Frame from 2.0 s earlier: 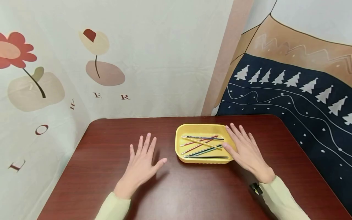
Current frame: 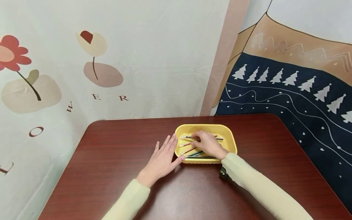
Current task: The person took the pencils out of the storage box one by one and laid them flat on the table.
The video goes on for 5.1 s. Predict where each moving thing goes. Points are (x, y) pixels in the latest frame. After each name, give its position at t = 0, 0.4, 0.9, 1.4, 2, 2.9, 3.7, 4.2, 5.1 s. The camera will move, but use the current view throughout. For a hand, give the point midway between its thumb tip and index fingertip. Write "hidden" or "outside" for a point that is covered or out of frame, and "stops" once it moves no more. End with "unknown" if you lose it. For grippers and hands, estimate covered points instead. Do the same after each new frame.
yellow pencil: (201, 144) (202, 145) (201, 140) (206, 136) (222, 138) (250, 142) (259, 144) (255, 148) (256, 150)
right hand: (186, 141) (189, 143) (191, 141) (197, 137) (214, 138) (241, 143) (249, 144) (246, 149) (244, 151)

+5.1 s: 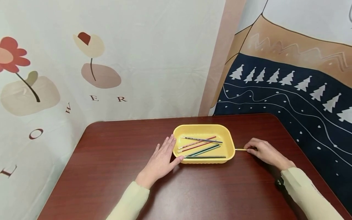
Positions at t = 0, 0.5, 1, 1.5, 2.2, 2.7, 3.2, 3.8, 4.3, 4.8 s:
right hand: (242, 151) (241, 152) (240, 150) (232, 137) (207, 127) (193, 124) (183, 128) (183, 137) (186, 143) (187, 143)

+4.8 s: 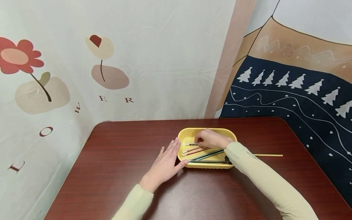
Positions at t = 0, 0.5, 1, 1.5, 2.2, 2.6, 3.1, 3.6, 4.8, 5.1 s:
dark purple pencil: (206, 145) (206, 139) (209, 135) (219, 135) (234, 138) (244, 141) (255, 146) (263, 151) (263, 158) (263, 160)
right hand: (192, 145) (193, 140) (198, 136) (209, 136) (224, 139) (233, 142) (244, 147) (252, 152) (250, 159) (249, 160)

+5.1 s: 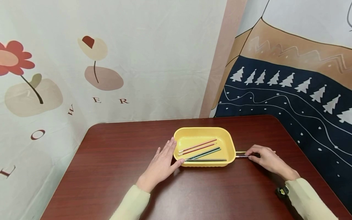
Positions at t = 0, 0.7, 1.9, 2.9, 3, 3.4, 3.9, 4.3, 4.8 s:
right hand: (243, 157) (243, 158) (243, 158) (235, 147) (232, 147) (216, 146) (198, 146) (192, 145) (185, 149)

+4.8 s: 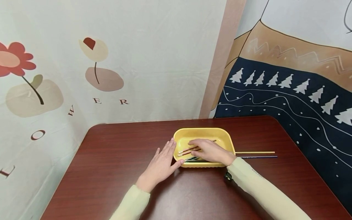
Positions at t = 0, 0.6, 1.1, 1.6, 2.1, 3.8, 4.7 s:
red pencil: (197, 146) (198, 146) (198, 147) (199, 149) (201, 150) (217, 145) (244, 152)
right hand: (185, 150) (186, 150) (188, 150) (188, 152) (189, 153) (208, 148) (234, 154)

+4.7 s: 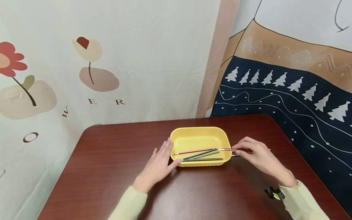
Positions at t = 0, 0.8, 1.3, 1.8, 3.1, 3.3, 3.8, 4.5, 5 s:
red pencil: (240, 150) (252, 155) (254, 158) stops
right hand: (230, 153) (244, 157) (244, 159) (243, 160) (241, 161) (241, 161) (242, 159) (237, 150) (220, 147)

